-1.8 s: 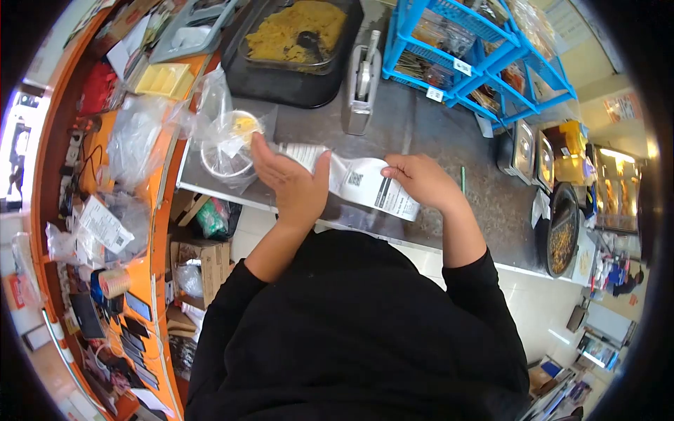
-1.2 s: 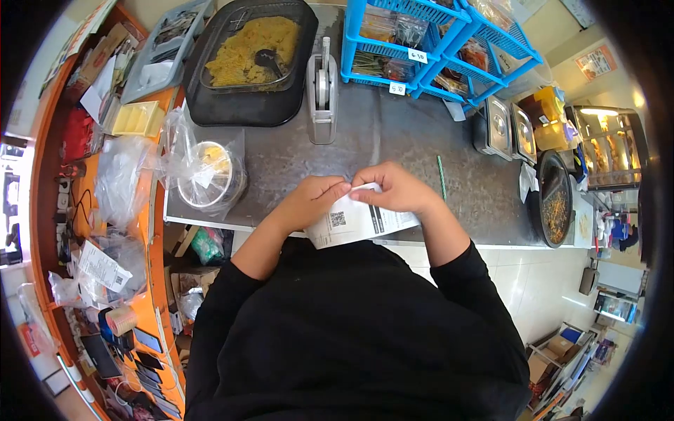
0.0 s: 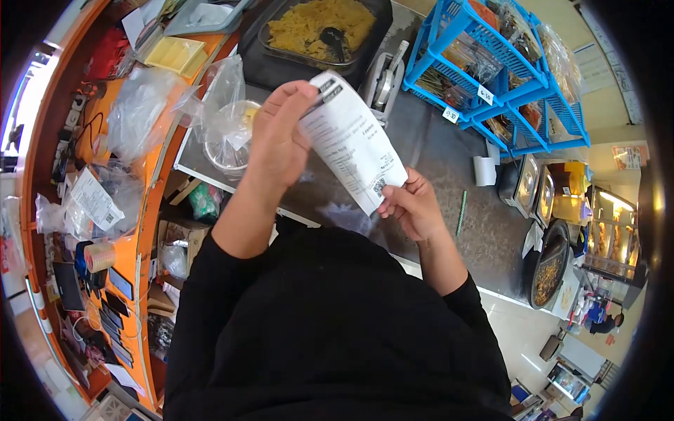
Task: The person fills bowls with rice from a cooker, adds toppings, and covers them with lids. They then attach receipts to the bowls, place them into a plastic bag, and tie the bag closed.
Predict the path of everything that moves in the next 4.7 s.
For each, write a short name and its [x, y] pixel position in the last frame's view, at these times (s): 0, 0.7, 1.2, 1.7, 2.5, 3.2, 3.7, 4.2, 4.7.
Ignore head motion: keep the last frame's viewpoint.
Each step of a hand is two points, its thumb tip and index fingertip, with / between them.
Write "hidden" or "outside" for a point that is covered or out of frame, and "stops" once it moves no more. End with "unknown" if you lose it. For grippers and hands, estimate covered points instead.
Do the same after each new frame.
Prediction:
long white printed receipt: [353, 142] [287, 145] [291, 140] [293, 154] [265, 166] [274, 142] stops
left hand: [302, 91]/[320, 85] [261, 120]/[305, 106] [269, 118]/[313, 106] [277, 134]/[313, 128] [257, 187]/[267, 181] [319, 214]/[312, 220] [354, 159]/[360, 167] [377, 150]/[370, 159] [286, 178]/[283, 178]
right hand: [385, 189]/[382, 176] [379, 102]/[374, 112] [370, 136]/[369, 141] [368, 118]/[362, 106] [253, 111]/[254, 100] [390, 115]/[390, 121] [370, 145]/[365, 148] [356, 205]/[354, 210] [330, 174]/[328, 173]

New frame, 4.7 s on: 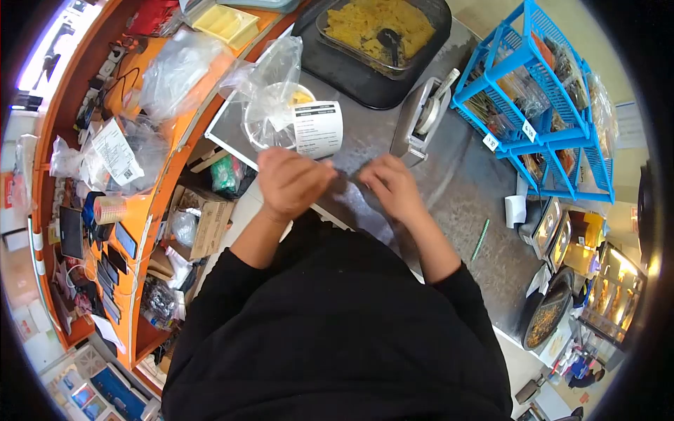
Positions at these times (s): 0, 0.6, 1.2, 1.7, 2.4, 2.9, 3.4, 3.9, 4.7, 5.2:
long white printed receipt: [318, 128] [311, 131] [308, 139] [308, 139] [312, 126] [321, 123] [310, 129] hidden hidden hidden
lidded bowls in a tied clear bag: [274, 116] [276, 118] [276, 118] [276, 118] [274, 112] [274, 118] [261, 132] [254, 139] [249, 84] [270, 73]
left hand: [326, 171]/[324, 171] [263, 132]/[255, 120] [378, 181]/[380, 174] [415, 173]/[405, 178] [311, 152]/[312, 144] [298, 148]/[297, 132] [257, 225]/[254, 214] [187, 234]/[184, 225] [148, 230]/[147, 225] [145, 223]/[145, 219]
right hand: [369, 176]/[366, 175] [309, 156]/[318, 158] [427, 141]/[421, 148] [406, 212]/[410, 216] [330, 139]/[332, 133] [336, 120]/[340, 117] [368, 92]/[350, 100] [261, 114]/[274, 98] [280, 52]/[288, 60] [297, 36]/[305, 52]

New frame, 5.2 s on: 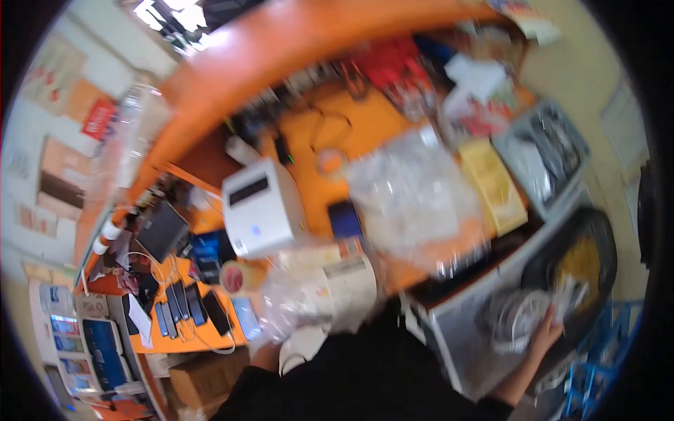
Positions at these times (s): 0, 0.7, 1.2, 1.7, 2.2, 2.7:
tied clear bag of food boxes with receipt: [326, 286] [326, 286] [326, 286] [326, 286] [324, 285] [245, 270]
left hand: [284, 317]/[283, 310] [293, 296]/[286, 292] [287, 300]/[278, 297] [219, 294]/[232, 276] [249, 275]/[258, 268] [49, 256]/[82, 259]
right hand: [555, 305]/[546, 313] [553, 310]/[556, 307] [573, 344]/[587, 346] [430, 292]/[427, 287] [411, 327]/[405, 323] outside

